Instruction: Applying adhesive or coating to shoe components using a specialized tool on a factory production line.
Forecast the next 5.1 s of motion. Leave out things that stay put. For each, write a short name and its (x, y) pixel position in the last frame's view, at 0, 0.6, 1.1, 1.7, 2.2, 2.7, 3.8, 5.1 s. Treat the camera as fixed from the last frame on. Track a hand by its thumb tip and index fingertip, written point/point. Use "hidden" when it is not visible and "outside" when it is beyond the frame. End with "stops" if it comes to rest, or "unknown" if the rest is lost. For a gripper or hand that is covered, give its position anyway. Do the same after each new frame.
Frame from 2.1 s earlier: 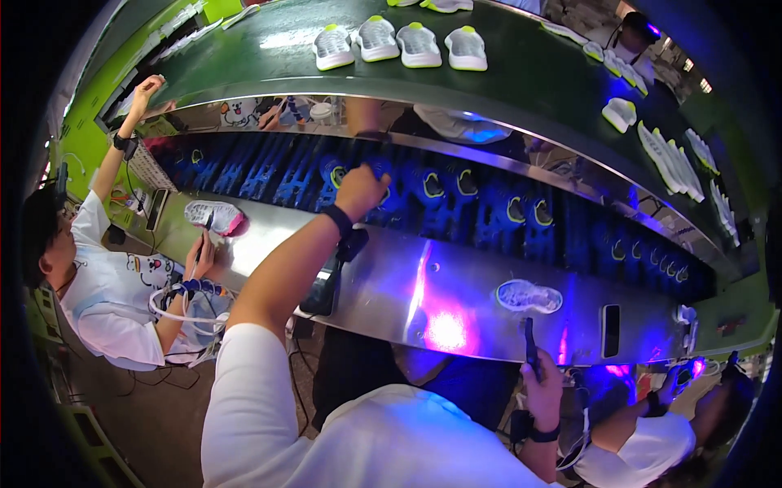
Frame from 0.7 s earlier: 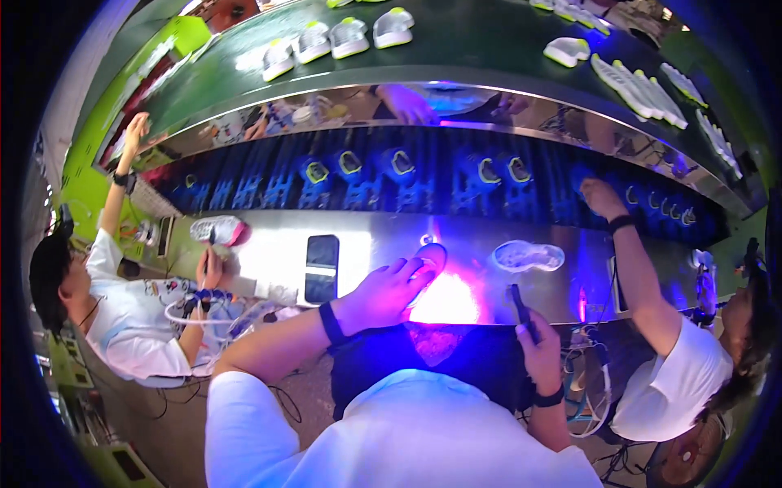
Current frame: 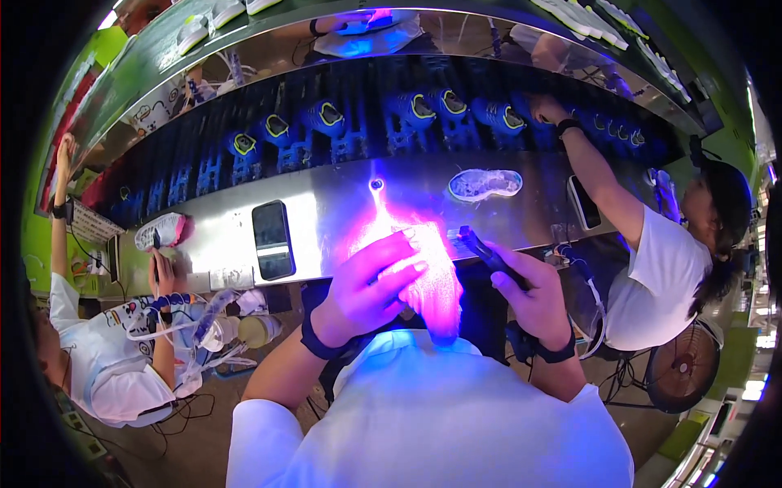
black-handled adhesive brush: (486, 254) (489, 258) (502, 262) (482, 270) (482, 264) (484, 252) (473, 265) (461, 253)
blue shoe upper with lime collar: (428, 278) (461, 272) (478, 250) (420, 242) (418, 249) (434, 265) (434, 253) (399, 267)
left hand: (413, 289)/(421, 257) (434, 296)/(455, 283) (444, 280)/(463, 264) (399, 271)/(417, 237) (397, 277)/(409, 235) (437, 306)/(432, 259) (437, 278)/(427, 269) (389, 256)/(420, 258)
right hand: (496, 279)/(491, 240) (503, 281)/(496, 247) (513, 288)/(505, 260) (491, 291)/(481, 264) (490, 283)/(484, 253) (491, 274)/(483, 245) (485, 278)/(477, 253) (490, 268)/(471, 240)

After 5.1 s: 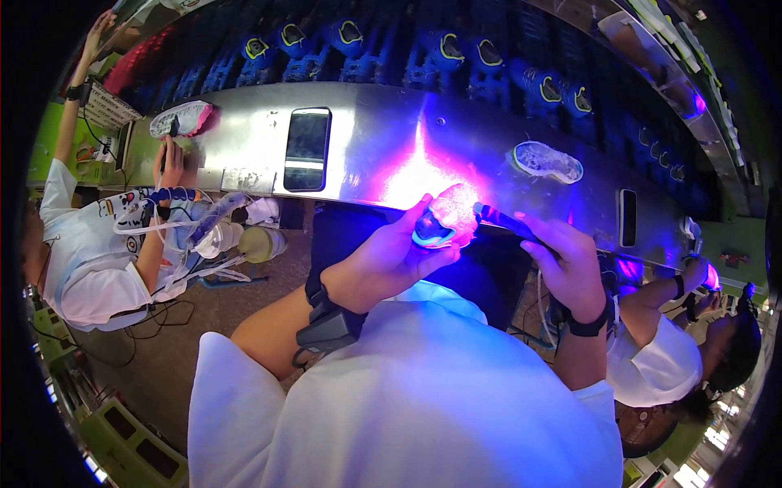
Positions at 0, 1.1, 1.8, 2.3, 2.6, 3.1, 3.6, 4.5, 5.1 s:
black-handled adhesive brush: (507, 223) (562, 190) (557, 192) (553, 183) (550, 181) (582, 210) (563, 232) (556, 258) (549, 273)
blue shoe upper with lime collar: (447, 217) (406, 42) (382, 34) stops
blue shoe upper with lime collar: (486, 57) (486, 57) (486, 57) (483, 85) (456, 160) (507, 183) (556, 266) (557, 248) (535, 235)
left hand: (429, 199)/(459, 212) (414, 49)/(389, 54) (472, 49)/(462, 25) (467, 110)/(480, 65) (420, 193)/(449, 148) (491, 196)/(487, 162) (496, 259)/(522, 252) (508, 249)/(532, 237) (481, 235)/(520, 209)
right hand: (530, 249)/(523, 213) (556, 208)/(559, 195) (549, 209)/(553, 197) (546, 199)/(556, 185) (543, 197)/(553, 183) (577, 236)/(586, 210) (565, 258)/(577, 222) (559, 281)/(559, 250) (548, 293)/(544, 262)

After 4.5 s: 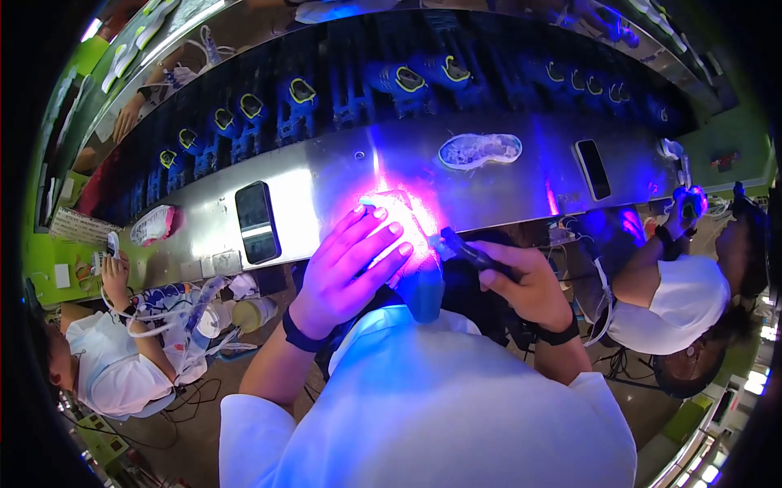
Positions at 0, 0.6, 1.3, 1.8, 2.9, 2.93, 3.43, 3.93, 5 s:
black-handled adhesive brush: (470, 253) (473, 270) (479, 256) (454, 232) (469, 249) (466, 250) (461, 248) (446, 234) (515, 175)
blue shoe upper with lime collar: (409, 254) (388, 247) (395, 256) (394, 259) (409, 239) (405, 239) (369, 237) (380, 246) (346, 162)
left hand: (397, 265)/(410, 245) (373, 258)/(391, 221) (394, 277)/(397, 234) (409, 304)/(404, 253) (418, 251)/(405, 231) (416, 250)/(401, 229) (380, 230)/(384, 233) (366, 231)/(398, 239) (360, 159)/(363, 164)
right hand: (484, 276)/(471, 243) (477, 292)/(466, 260) (494, 275)/(480, 244) (462, 255)/(453, 221) (484, 269)/(469, 237) (486, 272)/(470, 240) (480, 270)/(465, 238) (477, 251)/(459, 222) (511, 194)/(510, 174)

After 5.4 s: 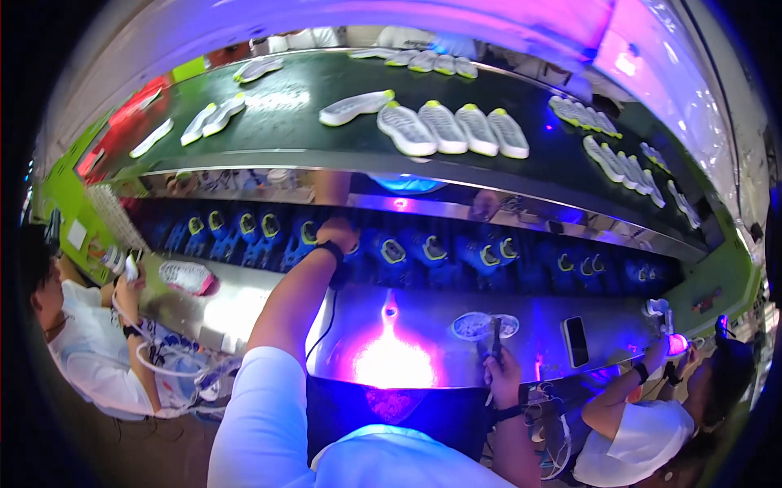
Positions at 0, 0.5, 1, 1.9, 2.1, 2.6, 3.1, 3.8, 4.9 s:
black-handled adhesive brush: (496, 342) (495, 343) (493, 343) (488, 384) (487, 386) (490, 417) (495, 413) (484, 415) (487, 392)
blue shoe upper with lime collar: (342, 237) (352, 253) stops
blue shoe upper with lime collar: (431, 251) (446, 251) (454, 327) (455, 421) (460, 425) (476, 412) (463, 404) (446, 394) (451, 396)
left hand: (363, 231)/(346, 232) (437, 259)/(426, 227) (410, 346)/(438, 313) (424, 413)/(440, 401) (429, 419)/(447, 413) (443, 414)/(462, 406) (427, 402)/(449, 393) (410, 394)/(433, 373) (446, 421)/(447, 394)
right hand: (491, 359)/(492, 348) (490, 362)/(494, 347) (486, 359)/(490, 346) (492, 403)/(494, 381) (493, 403)/(497, 381) (493, 430)/(488, 412) (497, 425)/(494, 405) (481, 429)/(481, 410) (495, 406)/(490, 385)

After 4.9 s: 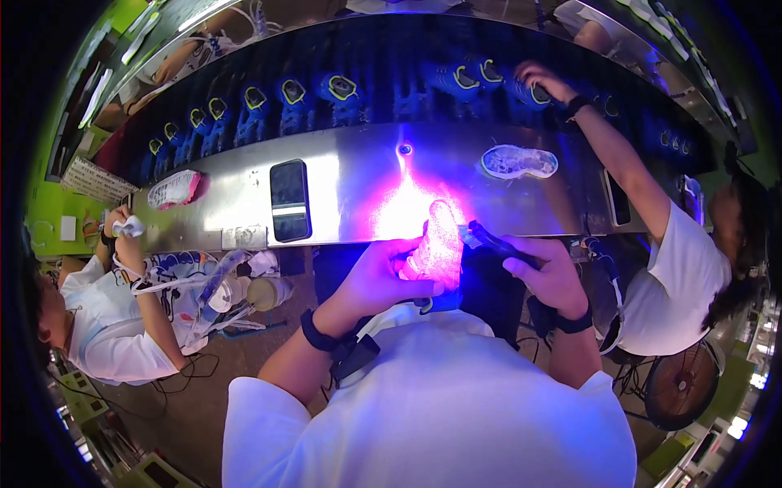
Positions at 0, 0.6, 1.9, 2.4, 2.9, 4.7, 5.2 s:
black-handled adhesive brush: (496, 245) (489, 237) (503, 244) (485, 241) (490, 234) (531, 256) (544, 256)
blue shoe upper with lime collar: (436, 250) (443, 247) (431, 230) (412, 233) (433, 236) (450, 242) (460, 246)
left hand: (441, 290)/(442, 250) (449, 270)/(443, 255) (434, 229)/(433, 230) (401, 217)/(415, 232) (406, 224)/(428, 237) (423, 255)/(456, 248) (430, 259)/(463, 251)
right hand: (508, 266)/(500, 236) (500, 259)/(497, 230) (522, 268)/(518, 238) (507, 264)/(501, 233) (514, 257)/(510, 225) (546, 286)/(547, 242) (555, 283)/(559, 242)

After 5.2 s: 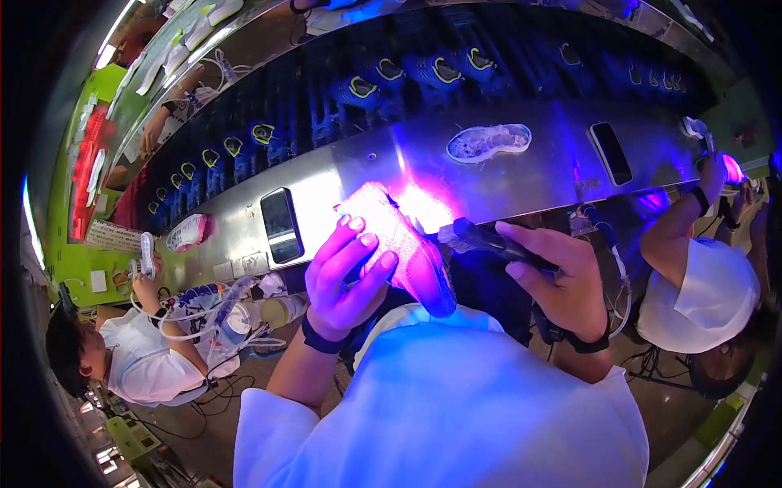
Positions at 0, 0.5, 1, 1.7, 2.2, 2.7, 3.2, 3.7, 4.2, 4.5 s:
black-handled adhesive brush: (491, 243) (466, 251) (460, 245) (474, 254) (488, 272) (519, 219) (512, 194) (550, 207) (522, 191) (542, 203)
blue shoe upper with lime collar: (401, 248) (390, 245) (384, 241) (393, 235) (386, 237) (323, 239) (301, 143) (273, 126) stops
left hand: (380, 264)/(396, 254) (378, 264)/(389, 253) (366, 263)/(377, 242) (381, 261)/(382, 227) (375, 264)/(373, 233) (328, 261)/(316, 255) (319, 162)/(295, 132) (289, 108)/(276, 113) (347, 108)/(322, 90) (349, 106)/(325, 74)
right hand: (514, 269)/(503, 225) (495, 275)/(475, 234) (479, 269)/(461, 230) (485, 277)/(475, 244) (496, 287)/(480, 255) (520, 244)/(519, 216) (517, 219)/(516, 194) (548, 230)/(553, 206) (522, 214)/(523, 193) (544, 220)/(549, 202)

